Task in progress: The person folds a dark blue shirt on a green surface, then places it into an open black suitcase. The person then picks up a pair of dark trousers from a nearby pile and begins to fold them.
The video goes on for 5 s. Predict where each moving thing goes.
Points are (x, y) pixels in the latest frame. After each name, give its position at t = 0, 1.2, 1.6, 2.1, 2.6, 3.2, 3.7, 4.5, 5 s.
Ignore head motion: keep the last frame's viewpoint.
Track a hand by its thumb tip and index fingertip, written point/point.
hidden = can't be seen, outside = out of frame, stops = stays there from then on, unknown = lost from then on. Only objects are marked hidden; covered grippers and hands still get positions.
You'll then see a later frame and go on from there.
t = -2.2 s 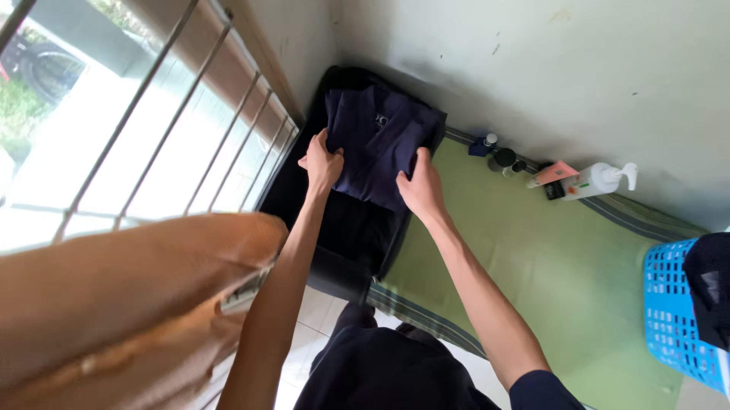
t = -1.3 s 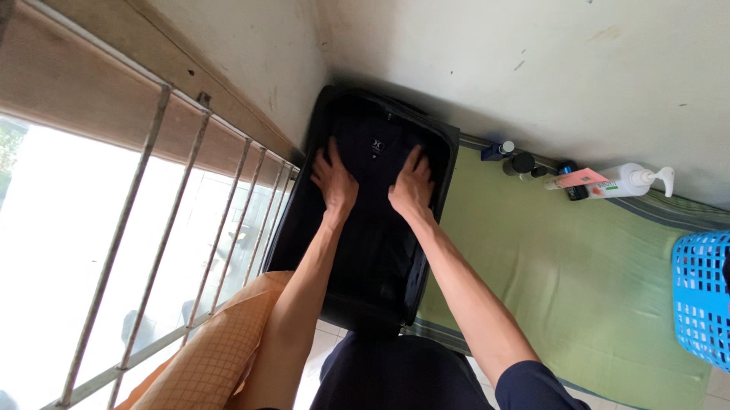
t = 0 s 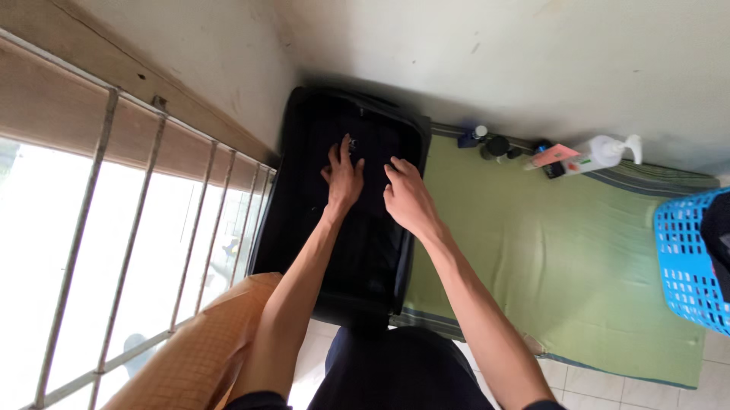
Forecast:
dark blue folded shirt: (356, 165) (394, 178) stops
left hand: (361, 162)/(344, 138) (625, 304)/(635, 277) (672, 309)/(691, 282) (711, 303)/outside outside outside outside outside outside
right hand: (390, 185)/(388, 164) (654, 333)/(715, 316) (687, 337)/outside outside outside outside outside outside outside

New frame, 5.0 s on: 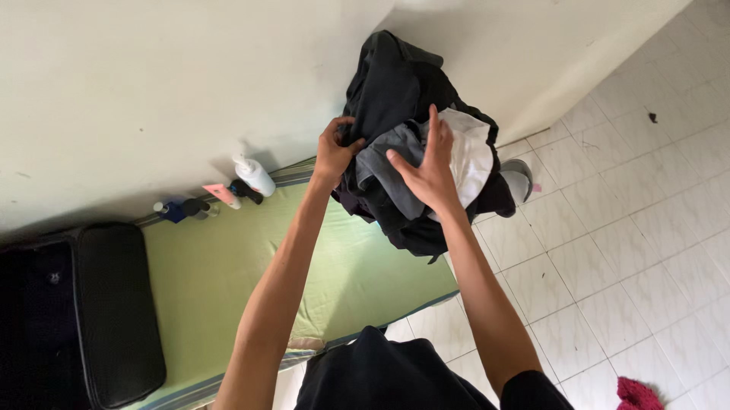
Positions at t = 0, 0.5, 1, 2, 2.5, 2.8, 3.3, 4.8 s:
dark trousers: (390, 120) (346, 131) (284, 178) (268, 237) (264, 243) (265, 241) (264, 236) (247, 235)
left hand: (364, 142)/(356, 121) (313, 151)/(303, 130) (246, 202)/(238, 178) (228, 258)/(233, 242) (228, 261)/(233, 244) (230, 259)/(234, 241) (228, 255)/(230, 238) (215, 241)/(218, 227)
right hand: (388, 154)/(436, 104) (333, 173)/(350, 128) (256, 222)/(275, 178) (232, 279)/(250, 245) (236, 279)/(255, 249) (238, 277)/(257, 248) (238, 269)/(253, 249) (223, 294)/(221, 274)

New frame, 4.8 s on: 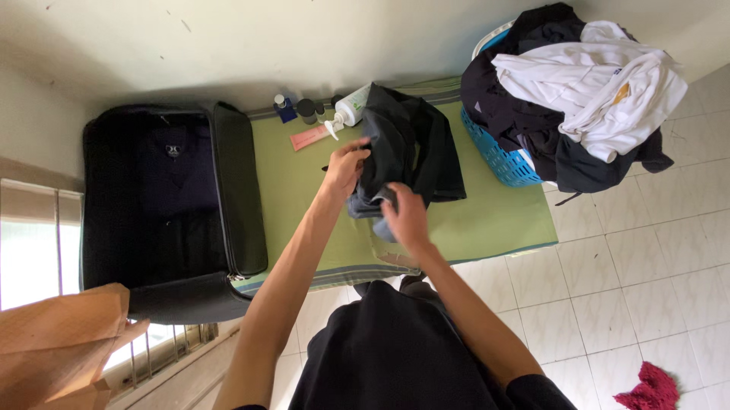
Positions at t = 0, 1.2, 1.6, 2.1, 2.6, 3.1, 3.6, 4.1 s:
dark trousers: (404, 154) (401, 155) (406, 169) (410, 169) (408, 173) (411, 171) (409, 167) (426, 164)
left hand: (368, 152)/(370, 139) (371, 169)/(365, 166) (369, 181)/(369, 154) (380, 180)/(370, 160) (356, 179)/(375, 162) (401, 183)/(398, 162) (385, 143)/(379, 146) (406, 131)/(389, 152)
right hand: (382, 204)/(388, 184) (372, 196)/(394, 161) (438, 153)/(436, 156) (412, 151)/(414, 156) (437, 151)/(443, 165) (438, 143)/(433, 155) (421, 168)/(440, 146) (439, 166)/(446, 156)

